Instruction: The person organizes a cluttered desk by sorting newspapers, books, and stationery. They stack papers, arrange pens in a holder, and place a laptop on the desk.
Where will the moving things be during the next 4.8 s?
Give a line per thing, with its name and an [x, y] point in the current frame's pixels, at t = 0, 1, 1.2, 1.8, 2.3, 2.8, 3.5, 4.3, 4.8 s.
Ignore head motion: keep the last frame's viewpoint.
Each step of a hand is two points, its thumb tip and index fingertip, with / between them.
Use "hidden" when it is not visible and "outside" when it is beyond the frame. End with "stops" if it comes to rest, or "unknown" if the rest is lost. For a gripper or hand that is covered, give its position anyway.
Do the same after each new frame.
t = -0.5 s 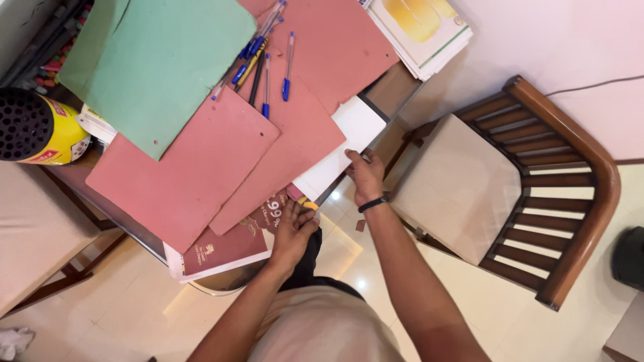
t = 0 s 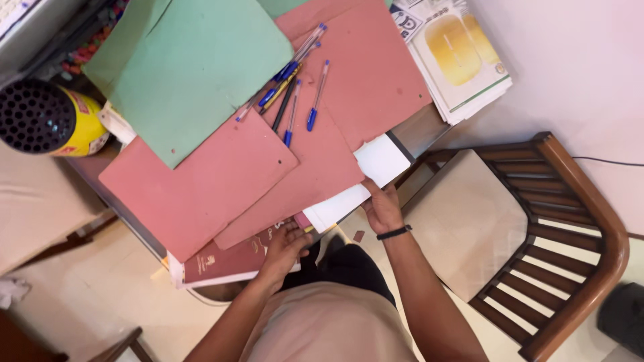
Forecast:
black file folder with white cover: [360, 181] [392, 209] [409, 223] [529, 235] [436, 71] [422, 67] [438, 53] [410, 59] [259, 101]
stack of dark pink and yellow folders: [302, 219] [333, 246] [350, 262] [429, 244] [374, 36] [369, 35] [433, 11] stops
stack of lined handwritten papers: hidden hidden hidden hidden hidden hidden hidden [452, 67] [347, 76]
left hand: [308, 238]/[303, 225] [359, 237]/[339, 219] [386, 257]/[367, 236] [495, 288]/[459, 236] [395, 113]/[370, 78] [398, 110]/[392, 85] [439, 101]/[418, 87] [373, 91]/[353, 67] [146, 175]/[125, 160]
right hand: [364, 180]/[367, 170] [424, 231]/[417, 208] [504, 215]/[470, 210] [620, 277]/[603, 240] [467, 149]/[480, 123] [463, 111]/[478, 93] [486, 73]/[495, 66] [487, 78]/[491, 59] [405, 93]/[425, 68]

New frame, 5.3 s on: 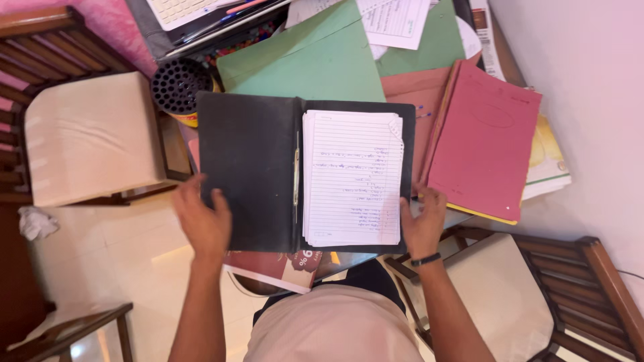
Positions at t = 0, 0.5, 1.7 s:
stack of lined handwritten papers: [352, 179] [359, 189] [387, 48]
left hand: [218, 192]/[204, 177] [334, 226]/[313, 194] [341, 87]/[324, 81]
right hand: [400, 203]/[418, 187] [382, 222]/[396, 206] [481, 56]/[473, 41]

